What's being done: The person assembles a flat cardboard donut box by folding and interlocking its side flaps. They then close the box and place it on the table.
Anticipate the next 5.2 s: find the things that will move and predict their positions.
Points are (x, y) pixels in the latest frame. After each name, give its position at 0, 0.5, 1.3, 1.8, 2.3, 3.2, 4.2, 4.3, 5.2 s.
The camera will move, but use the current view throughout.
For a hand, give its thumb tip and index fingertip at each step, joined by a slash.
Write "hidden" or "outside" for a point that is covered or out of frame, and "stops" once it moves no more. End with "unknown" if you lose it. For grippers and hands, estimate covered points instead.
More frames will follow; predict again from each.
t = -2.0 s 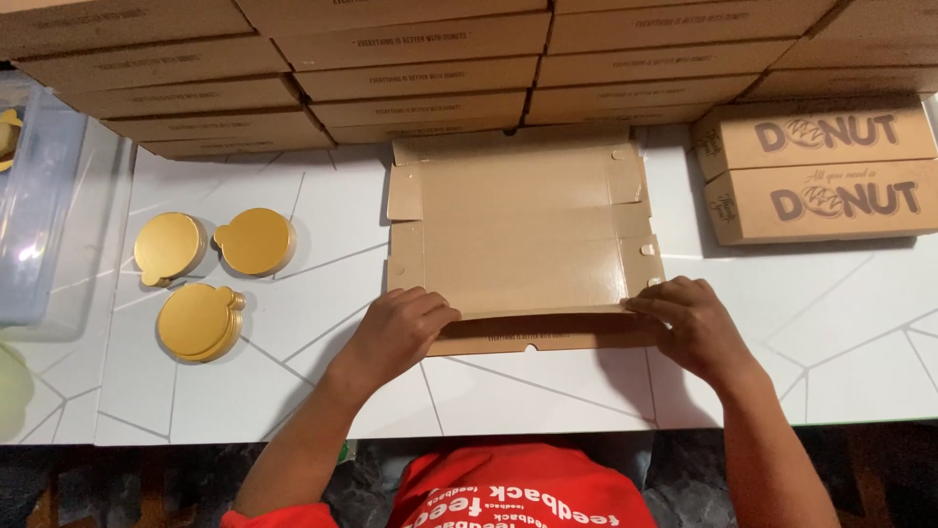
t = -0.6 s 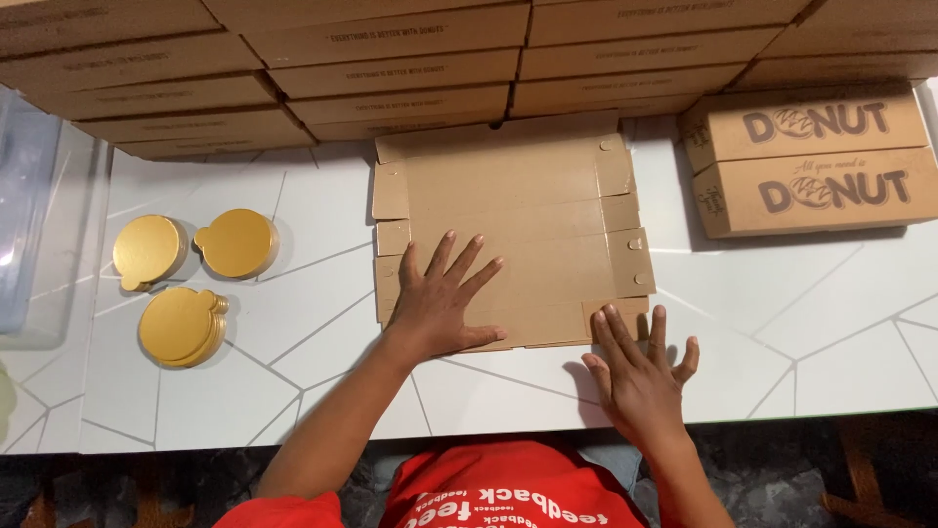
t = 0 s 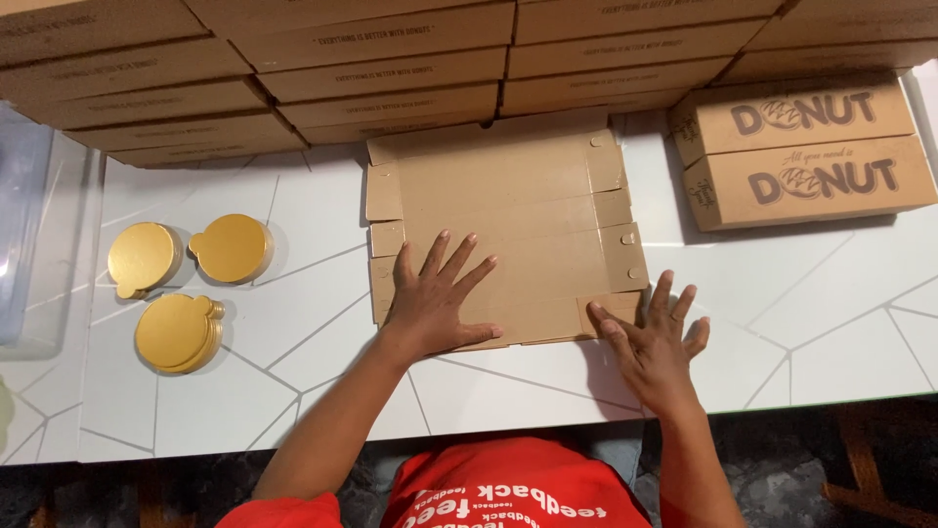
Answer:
flat brown cardboard donut box: (503, 232) (503, 232) (499, 233) (497, 232) (498, 231) (498, 258) (501, 262) stops
left hand: (501, 330)/(492, 261) (501, 331)/(492, 261) (502, 332)/(491, 260) (503, 329)/(493, 261) (505, 334)/(495, 252) (525, 318)/(506, 241) (524, 318)/(509, 241) (525, 319)/(509, 242) (509, 254)/(496, 195)
right hand: (610, 326)/(596, 310) (596, 335)/(597, 304) (593, 304)/(588, 265) (593, 293)/(589, 258) (592, 288)/(588, 254) (593, 323)/(592, 261) (572, 286)/(583, 247) (578, 293)/(587, 255) (577, 265)/(614, 217)

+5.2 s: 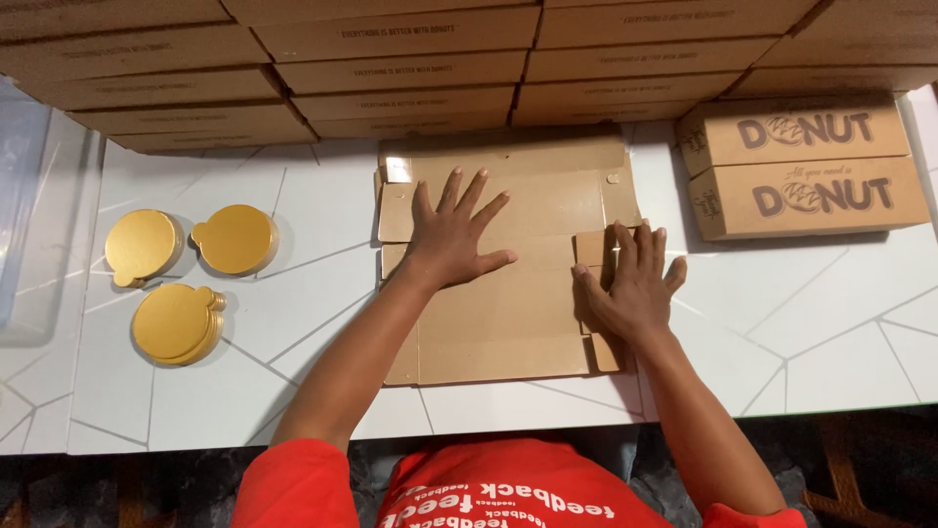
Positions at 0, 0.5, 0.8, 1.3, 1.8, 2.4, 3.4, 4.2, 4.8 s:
left hand: (515, 256)/(503, 197) (515, 255)/(503, 197) (517, 257)/(505, 198) (517, 257)/(507, 197) (516, 256)/(504, 197) (515, 255)/(504, 196) (497, 240)/(506, 210) (434, 203)/(434, 176) (410, 216)/(437, 192)
right hand: (580, 270)/(618, 223) (575, 271)/(609, 206) (580, 240)/(580, 209) (579, 231)/(586, 197) (578, 209)/(587, 182) (575, 208)/(580, 174) (505, 206)/(510, 173) (492, 216)/(497, 177) (490, 216)/(495, 177)

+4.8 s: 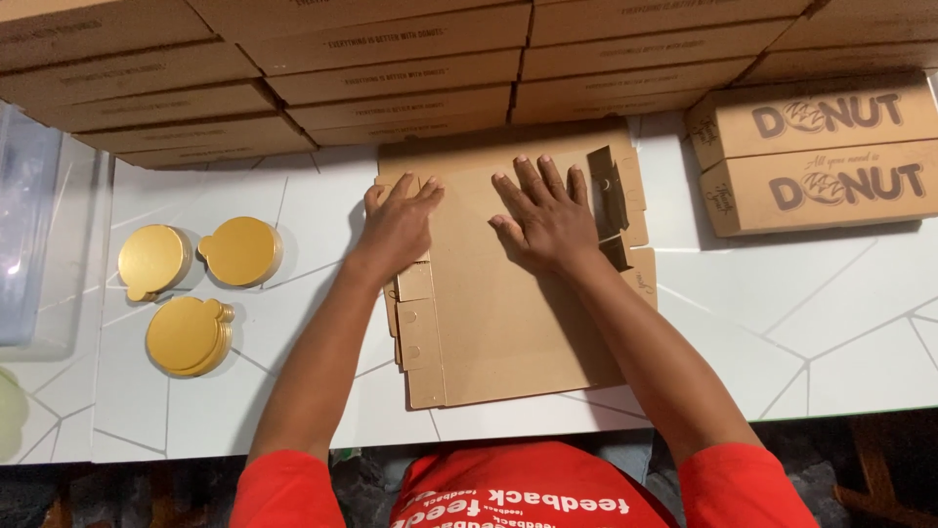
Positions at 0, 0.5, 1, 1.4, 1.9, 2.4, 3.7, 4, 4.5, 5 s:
left hand: (414, 221)/(441, 195) (386, 225)/(414, 191) (445, 240)/(440, 195) (437, 235)/(444, 208) (401, 246)/(432, 215) (449, 299)/(440, 215) (449, 287)/(453, 230) (437, 278)/(452, 241) (406, 308)/(441, 237) (459, 342)/(468, 260)

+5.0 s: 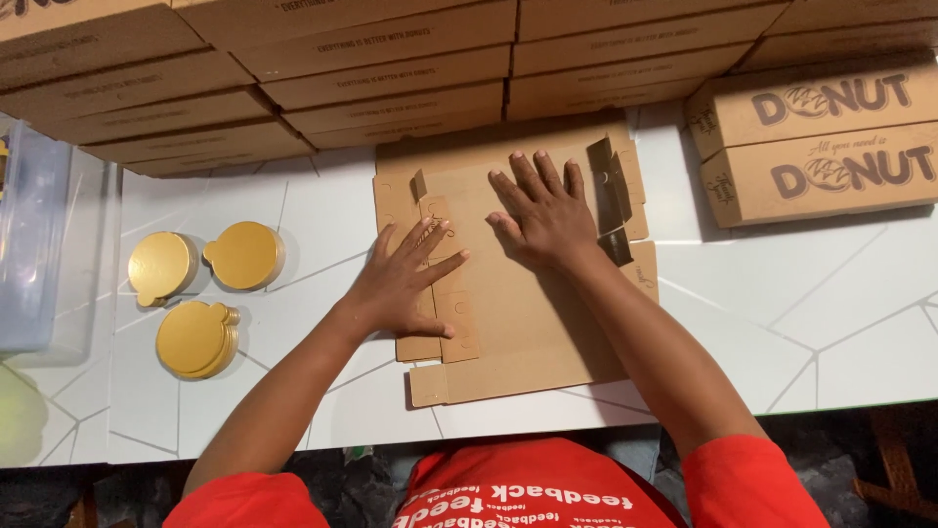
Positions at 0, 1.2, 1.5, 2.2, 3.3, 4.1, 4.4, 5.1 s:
flat brown cardboard donut box: (517, 274) (516, 263) (516, 263) (517, 261) (518, 262) (522, 255) stops
left hand: (459, 339)/(466, 258) (413, 329)/(455, 299) (439, 374)/(460, 310) (464, 372)/(466, 306) (469, 396)/(472, 357) (438, 355)/(413, 345) (446, 321)/(442, 312) (449, 344)/(433, 309)
right hand: (493, 216)/(494, 174) (490, 204)/(497, 167) (490, 206)/(498, 166) (489, 208)/(497, 167) (598, 372)/(607, 349) (648, 341)/(655, 328) (637, 308)/(626, 287) (636, 329)/(637, 281)

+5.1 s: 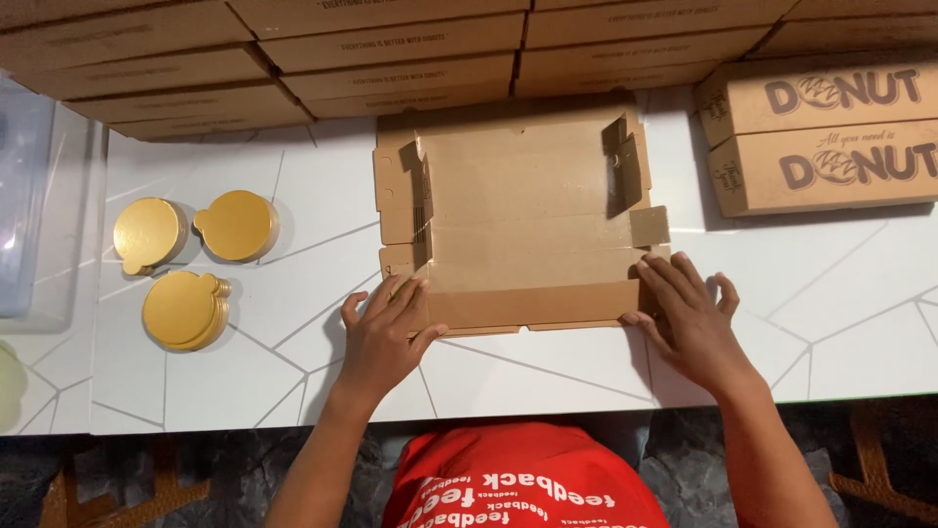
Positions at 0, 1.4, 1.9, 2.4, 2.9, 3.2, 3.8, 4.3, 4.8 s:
left hand: (445, 324)/(430, 288) (408, 325)/(407, 278) (394, 312)/(375, 274) (413, 309)/(404, 285) (411, 307)/(408, 291) (414, 311)/(409, 296) (419, 318)/(403, 296) stops
right hand: (633, 316)/(637, 269) (614, 330)/(613, 280) (448, 337)/(446, 312) (448, 331)/(437, 308) (449, 332)/(439, 307) (448, 330)/(439, 308) (449, 334)/(438, 311) (449, 335)/(437, 312) (438, 310)/(430, 303)

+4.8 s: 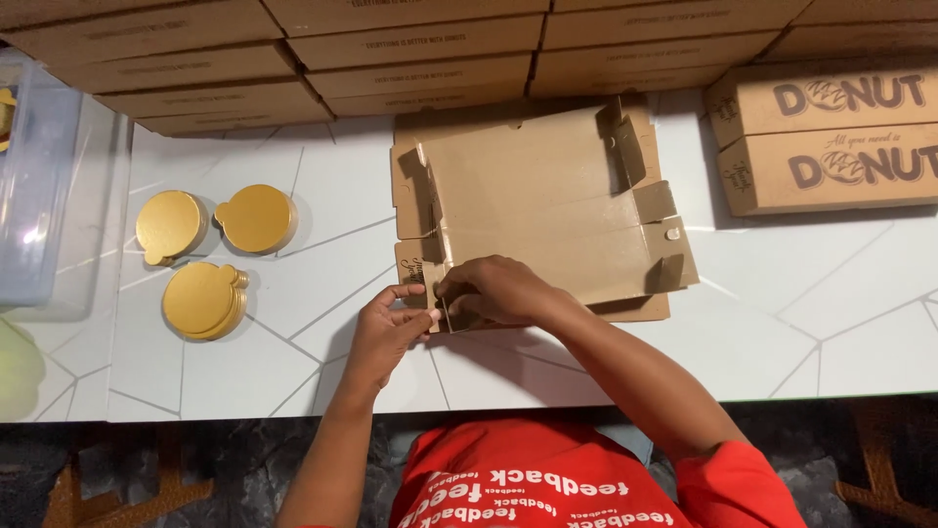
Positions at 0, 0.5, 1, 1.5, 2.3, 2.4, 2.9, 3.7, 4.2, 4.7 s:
left hand: (436, 315)/(423, 293) (436, 315)/(424, 295) (436, 316)/(425, 296) (435, 317)/(424, 297) (440, 318)/(424, 297) (444, 316)/(427, 296) (448, 311)/(430, 293) (444, 331)/(432, 316) (518, 354)/(508, 313) (587, 287)/(600, 263)
right hand: (454, 305)/(446, 298) (455, 306)/(452, 305) (454, 306)/(448, 308) (455, 305)/(451, 309) (454, 310)/(447, 313) (454, 307)/(447, 312) (458, 292)/(448, 294) (557, 322)/(563, 318) (609, 315)/(616, 293) (627, 312)/(619, 292)

